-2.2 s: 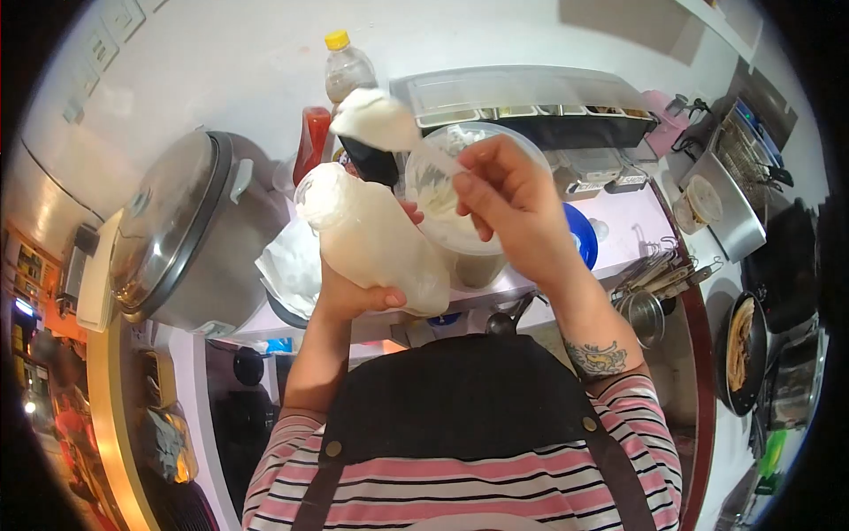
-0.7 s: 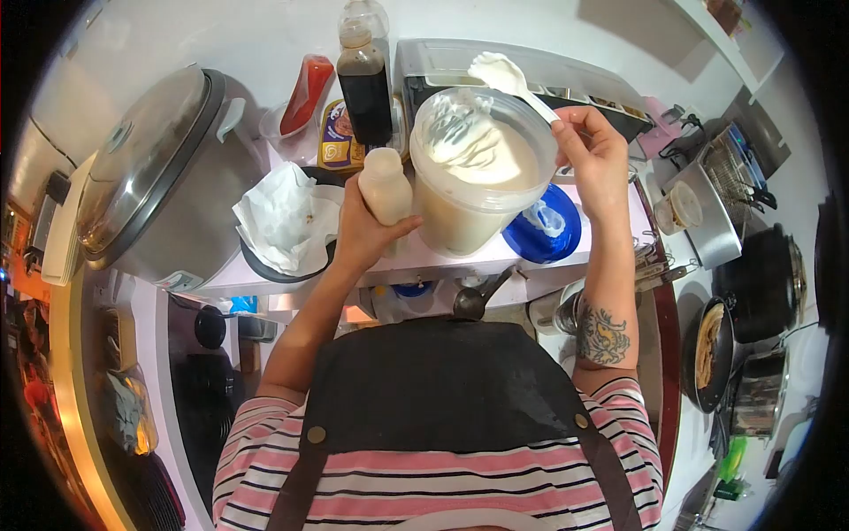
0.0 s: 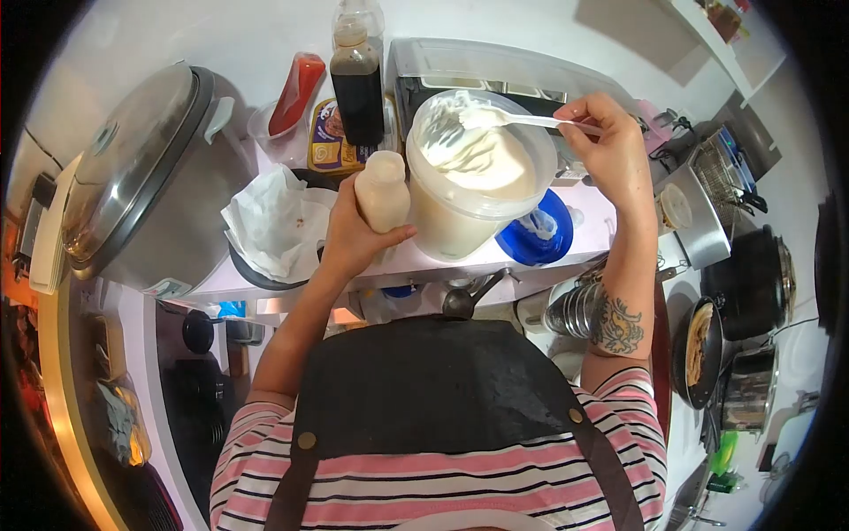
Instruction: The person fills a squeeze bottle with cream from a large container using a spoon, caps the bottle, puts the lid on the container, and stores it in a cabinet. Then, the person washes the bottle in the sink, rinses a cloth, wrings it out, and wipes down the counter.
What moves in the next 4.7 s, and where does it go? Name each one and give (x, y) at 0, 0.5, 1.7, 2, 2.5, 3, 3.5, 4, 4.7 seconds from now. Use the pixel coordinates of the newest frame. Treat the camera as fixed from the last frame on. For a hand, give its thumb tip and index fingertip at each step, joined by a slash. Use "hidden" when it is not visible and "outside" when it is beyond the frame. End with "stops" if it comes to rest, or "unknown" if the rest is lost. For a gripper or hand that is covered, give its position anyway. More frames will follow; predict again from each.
squeeze bottle of white cream: (383, 195) (378, 188) (380, 197) (386, 196) (390, 198) (390, 198) (390, 198) (389, 198) (384, 214)
white plastic spoon: (520, 119) (525, 133) (520, 147) (528, 141) (526, 155) (525, 159) (476, 126) (517, 98) (546, 171)
left hand: (412, 229)/(370, 176) (409, 224)/(369, 171) (410, 239)/(378, 176) (413, 239)/(385, 178) (417, 239)/(389, 180) (418, 241)/(388, 180) (419, 240)/(389, 180) (419, 241)/(388, 179) (409, 247)/(397, 190)
right hand: (565, 126)/(563, 113) (565, 124)/(567, 116) (563, 155)/(565, 151) (577, 174)/(582, 171) (575, 188)/(572, 175) (578, 183)/(575, 172) (501, 104)/(498, 92) (564, 93)/(564, 84) (576, 198)/(582, 199)

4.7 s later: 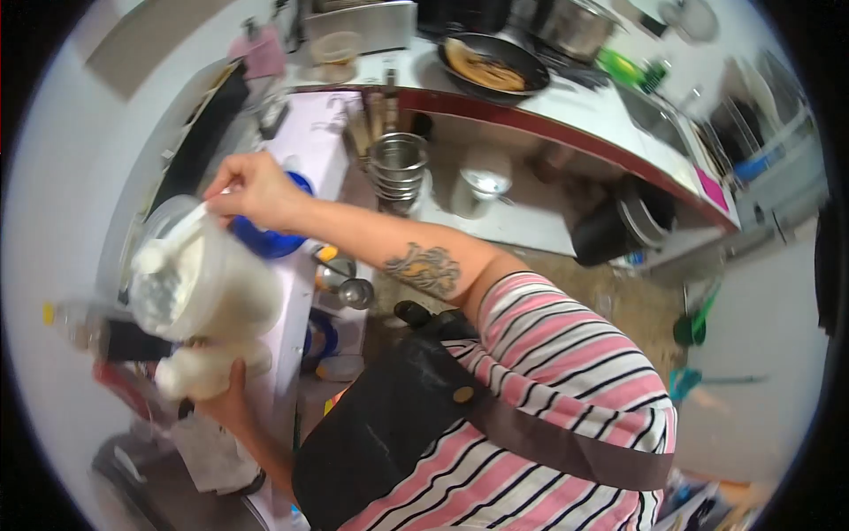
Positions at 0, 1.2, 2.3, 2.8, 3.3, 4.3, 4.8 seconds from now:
squeeze bottle of white cream: (207, 370) (571, 207) (325, 316) (326, 254) (466, 212) (687, 152) (690, 123)
white plastic spoon: (183, 231) (661, 216) hidden hidden hidden hidden hidden
translucent bottle cap: hidden hidden (280, 163) (313, 158) (498, 141) (717, 132) (712, 112)
left hand: (237, 360)/(193, 350) (591, 220)/(560, 194) (367, 310)/(295, 302) (364, 252)/(308, 236) (494, 232)/(457, 189) (697, 165)/(684, 143) (698, 133)/(688, 115)
right hand: (214, 204)/(219, 196) (660, 226)/(663, 224) (292, 174)/(274, 172) (323, 159)/(299, 151) (493, 155)/(468, 136) (708, 141)/(702, 126) (707, 113)/(704, 108)

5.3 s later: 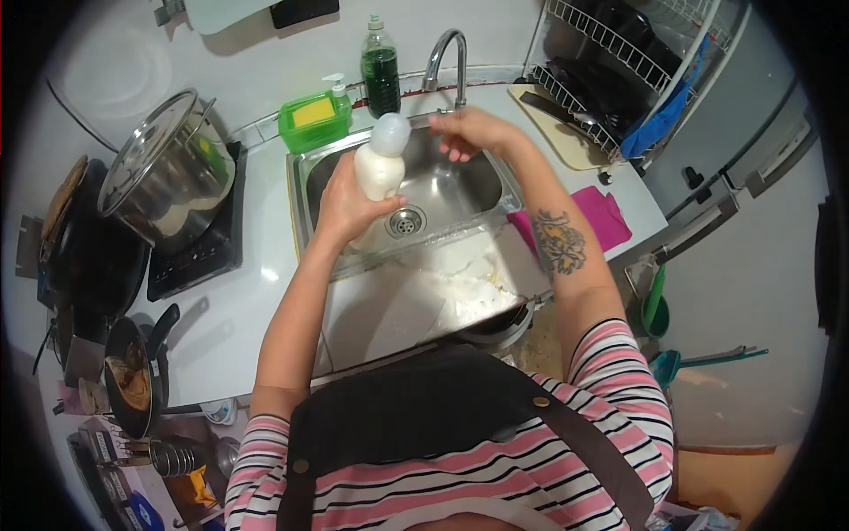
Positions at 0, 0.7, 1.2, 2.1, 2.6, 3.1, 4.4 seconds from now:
squeeze bottle of white cream: (377, 181) (378, 193) (365, 199) (422, 176) (434, 176) (432, 183) (421, 187)
translucent bottle cap: (390, 133) (371, 153) (371, 158) (427, 141) (419, 132) (421, 126) (402, 162)
left hand: (405, 202)/(371, 158) (402, 196)/(367, 178) (391, 205)/(357, 183) (443, 180)/(413, 156) (438, 133)/(416, 127) (439, 122)/(425, 123) (439, 197)/(420, 175)
right hand: (428, 119)/(435, 137) (427, 130)/(431, 127) (377, 166)/(356, 153) (425, 134)/(424, 137) (425, 186)/(418, 165) (427, 177)/(412, 166) (413, 162)/(418, 162)

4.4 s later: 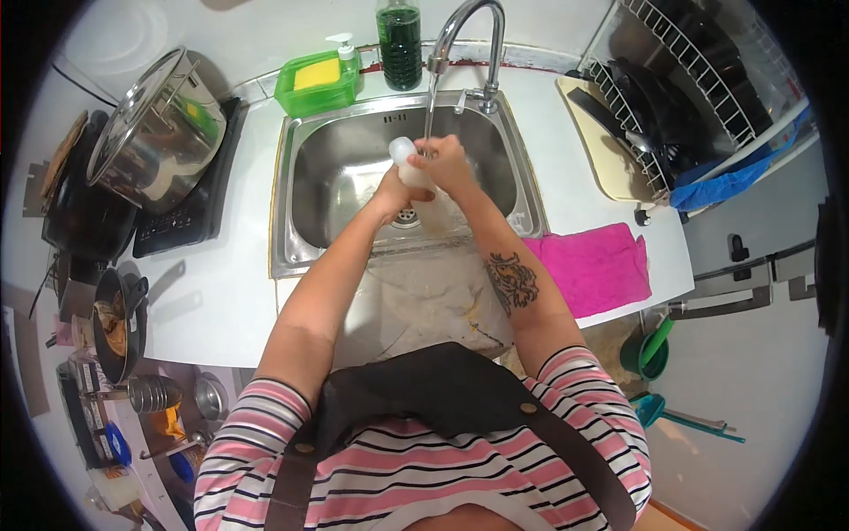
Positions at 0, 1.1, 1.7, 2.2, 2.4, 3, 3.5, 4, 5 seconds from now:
squeeze bottle of white cream: (419, 182) (409, 157) (434, 190) (406, 191) (387, 204) (372, 282) (297, 269) (245, 195) (217, 328)
translucent bottle cap: (402, 149) (374, 113) (414, 128) (385, 116) (383, 133) (339, 87) (264, 110) (209, 135) (115, 205)
pink cloth: (594, 269) (594, 269) (594, 269) (594, 269) (583, 274) (318, 206) (162, 234) (244, 287) (140, 355)
left hand: (435, 199)/(423, 165) (415, 135)/(394, 123) (436, 140)/(426, 112) (432, 208)/(418, 168) (416, 226)/(393, 175) (326, 198)/(380, 161) (219, 217)/(295, 180) (209, 196)/(261, 169) (138, 252)/(172, 216)
right hand: (414, 151)/(422, 151) (411, 192)/(403, 138) (423, 221)/(427, 164) (464, 221)/(482, 182) (595, 255)/(618, 258) (319, 208)/(318, 138) (208, 186)/(215, 109) (266, 297)/(249, 257) (180, 318)/(179, 228)

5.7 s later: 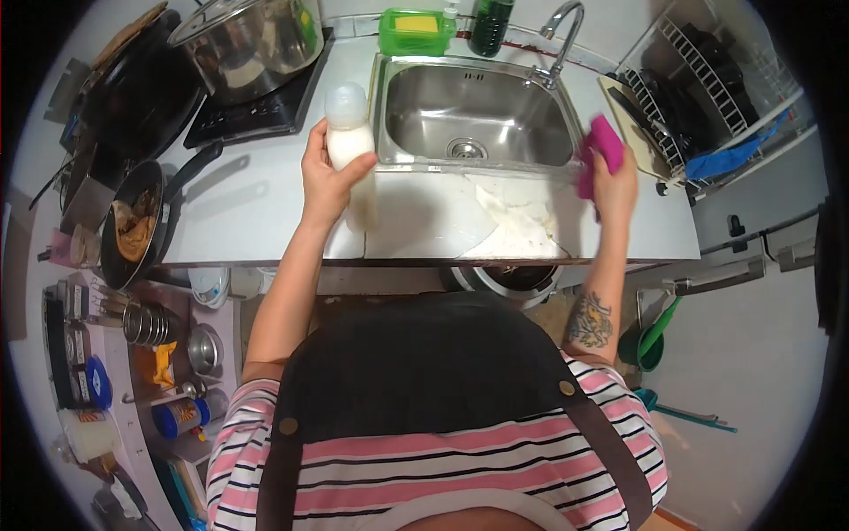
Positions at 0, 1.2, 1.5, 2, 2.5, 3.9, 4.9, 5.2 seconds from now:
squeeze bottle of white cream: (353, 159) (326, 183) (325, 180) (323, 166) (343, 179) (388, 184) outside hidden
translucent bottle cap: (346, 104) (349, 118) (373, 70) (378, 65) (363, 112) (398, 73) hidden hidden
pink cloth: (600, 155) (602, 208) (602, 208) (602, 208) (602, 208) (602, 208) hidden hidden
left hand: (376, 155)/(342, 117) (362, 217)/(334, 170) (246, 194)/(320, 152) (356, 223)/(311, 169) (373, 233)/(346, 192) (354, 376)/(254, 268) unknown
right hand: (599, 151)/(614, 142) (312, 209)/(322, 147) (394, 104)/(349, 101) (367, 131)/(352, 101) (323, 208)/(339, 156) (377, 189)/(380, 142) outside/(124, 524) (121, 518)/(113, 508)

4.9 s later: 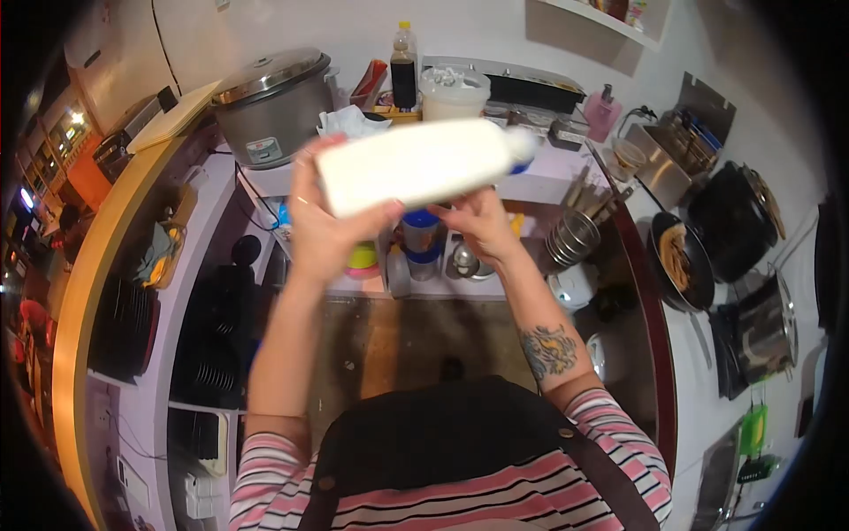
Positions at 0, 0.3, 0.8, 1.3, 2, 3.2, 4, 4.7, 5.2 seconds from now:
squeeze bottle of white cream: (414, 166) (354, 41) (349, 50) (350, 84) (347, 72) (354, 65) stops
translucent bottle cap: (521, 145) (392, 54) hidden hidden hidden hidden hidden hidden hidden
blue container lid: (521, 163) (521, 163) (521, 163) (521, 163) (521, 163) (528, 157) (477, 49) (452, 81) (452, 82)
red ketchup squeeze bottle: (370, 82) (370, 82) (370, 67) stops
left hand: (405, 205)/(343, 138) (357, 32)/(329, 13) (357, 38)/(354, 19) (353, 70)/(353, 65) (362, 55)/(363, 48) (416, 110)/(415, 91) (402, 73)/(414, 82) (442, 50)/(447, 59) (439, 50)/(448, 62)
right hand: (442, 217)/(446, 165) (361, 119)/(366, 108) (358, 77)/(366, 67) (364, 72)/(378, 65) (346, 90)/(354, 82) (538, 173)/(549, 176) (479, 68)/(473, 51) (446, 78)/(460, 67) (436, 81)/(445, 73)

